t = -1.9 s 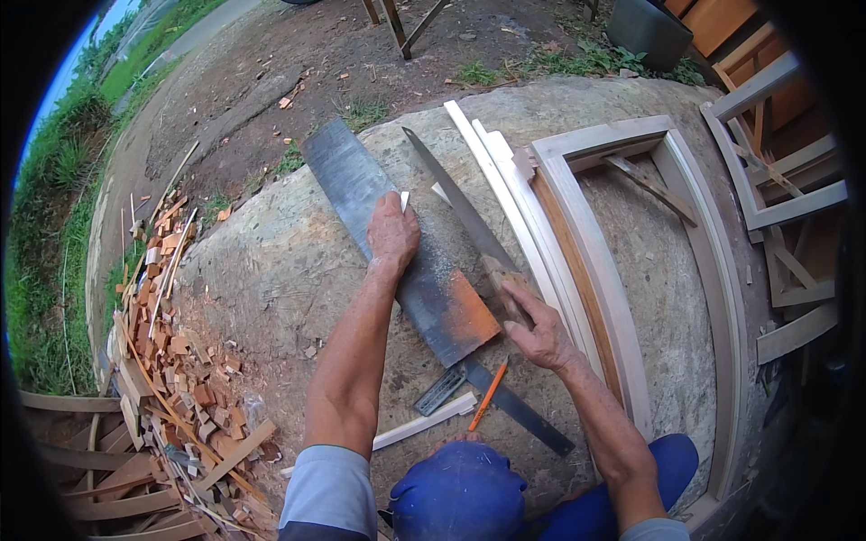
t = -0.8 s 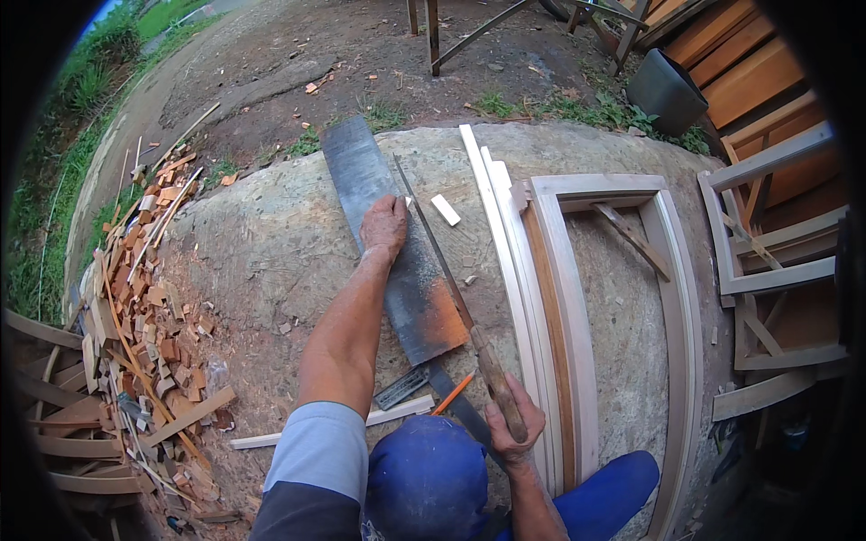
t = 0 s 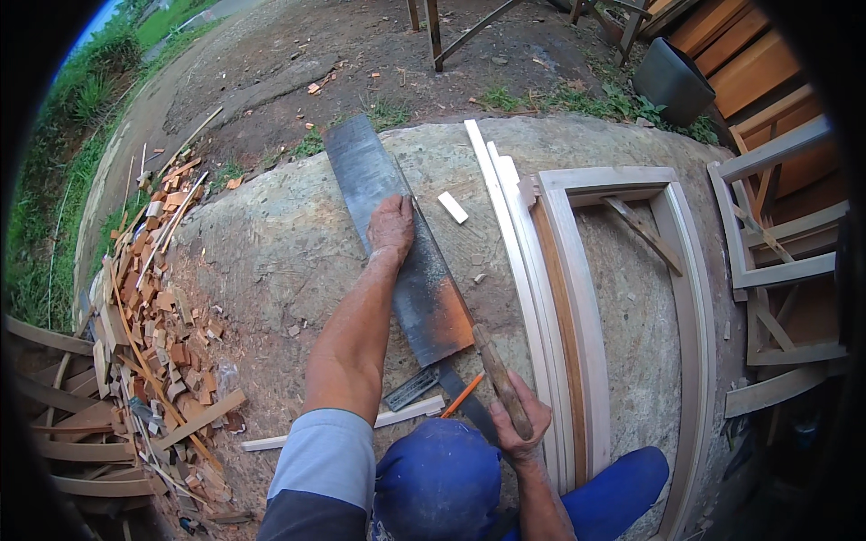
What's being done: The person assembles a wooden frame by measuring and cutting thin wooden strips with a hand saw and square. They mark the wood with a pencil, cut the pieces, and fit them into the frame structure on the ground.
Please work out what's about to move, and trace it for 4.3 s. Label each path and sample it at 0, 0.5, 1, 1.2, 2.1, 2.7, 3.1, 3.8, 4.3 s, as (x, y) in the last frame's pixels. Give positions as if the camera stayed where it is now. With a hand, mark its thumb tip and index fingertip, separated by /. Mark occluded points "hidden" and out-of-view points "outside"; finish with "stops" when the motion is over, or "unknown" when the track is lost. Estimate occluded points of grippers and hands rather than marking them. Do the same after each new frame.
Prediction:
hand saw with wooden handle: (460, 300) (457, 296) (458, 290) (451, 285) (459, 295) (460, 304) (446, 278) (464, 317) (453, 281)
right hand: (493, 405)/(511, 371) (491, 403)/(508, 369) (489, 396)/(507, 361) (489, 400)/(507, 366) (492, 408)/(512, 373) (491, 417)/(510, 382) (478, 389)/(496, 354) (491, 425)/(511, 389) (485, 396)/(507, 360)

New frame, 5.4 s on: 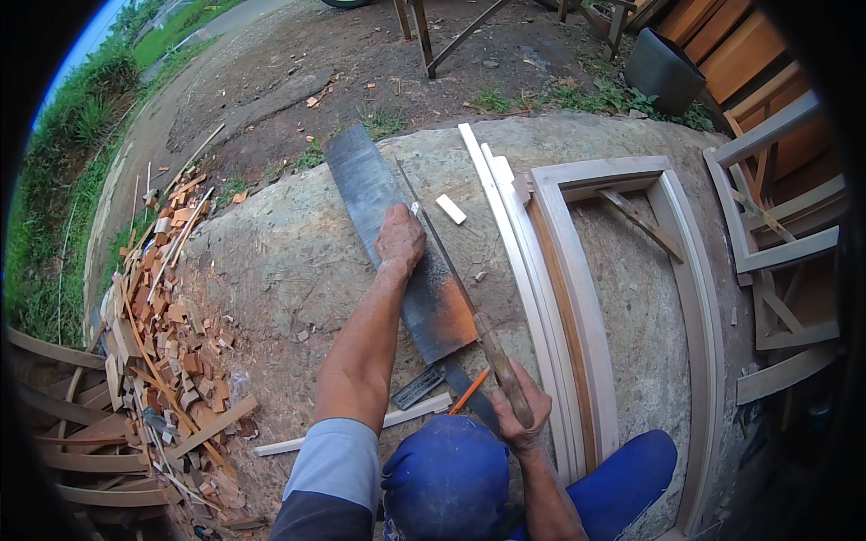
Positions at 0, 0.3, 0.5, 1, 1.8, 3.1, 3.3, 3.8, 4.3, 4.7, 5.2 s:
hand saw with wooden handle: (464, 293) (458, 279) (457, 277) (462, 288) (462, 292) (448, 265) (457, 286) (441, 248) (442, 250) (468, 307) (469, 312)
right hand: (494, 391)/(512, 357) (493, 382)/(510, 349) (491, 376)/(508, 342) (498, 382)/(513, 346) (501, 392)/(517, 356) (485, 362)/(500, 326) (493, 385)/(510, 347) (474, 340)/(490, 303) (472, 337)/(488, 302) (504, 407)/(521, 370) (504, 407)/(519, 372)

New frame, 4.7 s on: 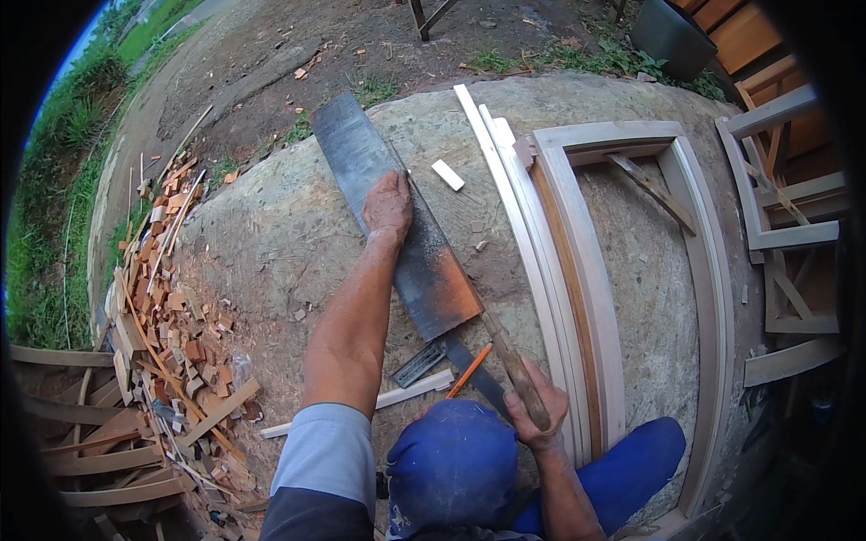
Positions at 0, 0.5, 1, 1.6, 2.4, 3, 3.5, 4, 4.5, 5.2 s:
hand saw with wooden handle: (467, 281) (468, 287) (449, 249) (460, 268) (456, 262) (446, 240) (461, 271) (460, 279) (445, 249) (458, 282)
long thin pale wooden strip: hidden hidden (407, 174) (406, 175) (406, 175) (406, 175) (404, 175) (351, 421) stops
right hand: (506, 389)/(524, 350) (505, 390)/(522, 352) (482, 345)/(499, 305) (492, 368)/(509, 329) (487, 361)/(504, 323) (480, 340)/(496, 300) (493, 373)/(511, 334) (488, 375)/(505, 337) (475, 345)/(490, 306) (488, 381)/(505, 343)

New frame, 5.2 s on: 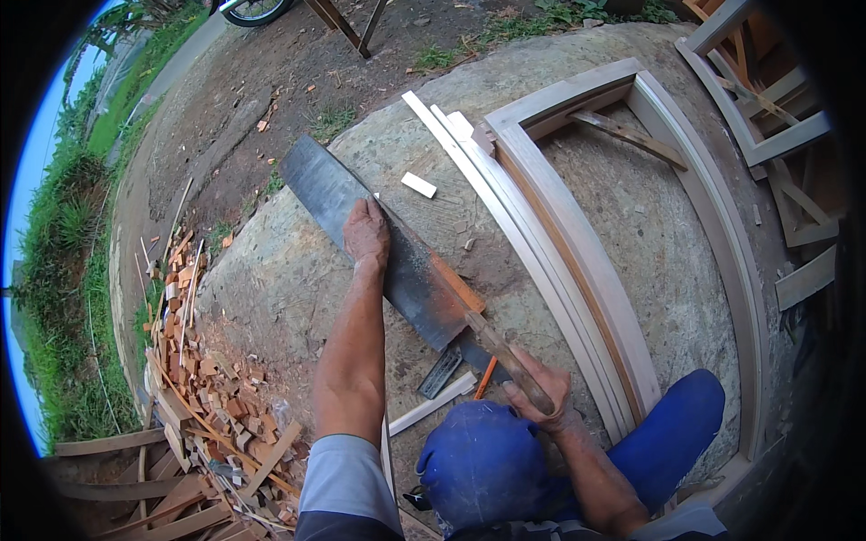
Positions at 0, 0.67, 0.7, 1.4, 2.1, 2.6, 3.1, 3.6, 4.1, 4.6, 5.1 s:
hand saw with wooden handle: (448, 289) (445, 287) (440, 280) (431, 265) (424, 245) (421, 253) (514, 279) (607, 317) (661, 382) hidden hidden
long thin pale wooden strip: (387, 440) (384, 430) (383, 430) (375, 400) (359, 375) (361, 374) (367, 368) (410, 389) stops
left hand: (371, 198)/(372, 214) (372, 198)/(371, 214) (372, 198)/(370, 214) (368, 199)/(366, 213) (364, 203)/(363, 217) (364, 205)/(363, 220) (358, 202)/(358, 215) (447, 448)/(448, 423) (479, 492)/(482, 475) outside/(543, 525) unknown
right hand: (501, 379)/(508, 337) (502, 379)/(509, 338) (496, 371)/(502, 329) (484, 351)/(490, 304) (475, 342)/(479, 297) (474, 355)/(482, 309) (562, 400)/(580, 355) (628, 437)/(654, 381) (692, 503)/(690, 456) unknown

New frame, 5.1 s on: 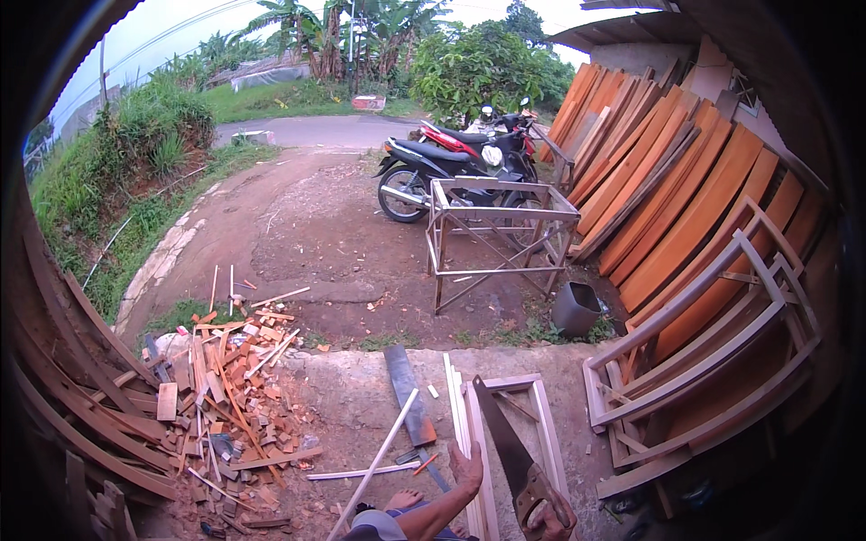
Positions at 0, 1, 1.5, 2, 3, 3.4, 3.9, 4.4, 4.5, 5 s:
hand saw with wooden handle: (514, 460) (463, 419) (440, 421) (476, 456) outside hidden hidden outside outside hidden
left hand: (478, 443)/(462, 440) (445, 391)/(429, 383) (414, 390)/(423, 391) (456, 394)/(465, 399) outside unknown
right hand: (539, 511)/(542, 493) (500, 455)/(492, 459) (492, 455)/(481, 471) (500, 516)/(506, 501) outside unknown

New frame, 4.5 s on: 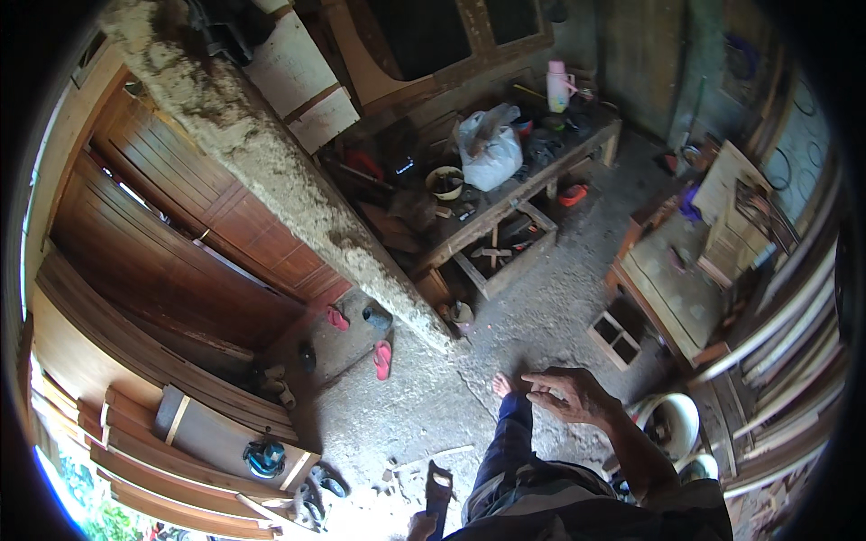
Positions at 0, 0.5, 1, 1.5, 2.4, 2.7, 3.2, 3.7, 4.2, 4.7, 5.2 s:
hand saw with wooden handle: (436, 514) (446, 409) (509, 359) hidden hidden hidden (535, 331) (542, 339) (520, 389) (447, 400) (492, 387)
slim metal file with handle: hidden hidden hidden hidden hidden hidden hidden hidden hidden (436, 106) (508, 230)
left hand: (435, 503)/(427, 509) (455, 369)/(448, 379) (477, 322)/(476, 340) (482, 311)/(485, 329) (488, 313)/(493, 330) (493, 310)/(497, 326) (507, 303)/(515, 317) (554, 333)/(564, 342) (505, 390)/(511, 398) (433, 440)/(424, 441) (476, 438)/(469, 430)
right hand: (534, 400)/(528, 381) (462, 210)/(453, 203) (398, 101)/(387, 103) (303, 98)/(288, 103) (274, 124)/(262, 129) (268, 124)/(248, 124) (269, 115)/(246, 110) (279, 104)/(258, 100) (335, 80)/(323, 73) (474, 118)/(469, 116) (521, 198)/(502, 217)

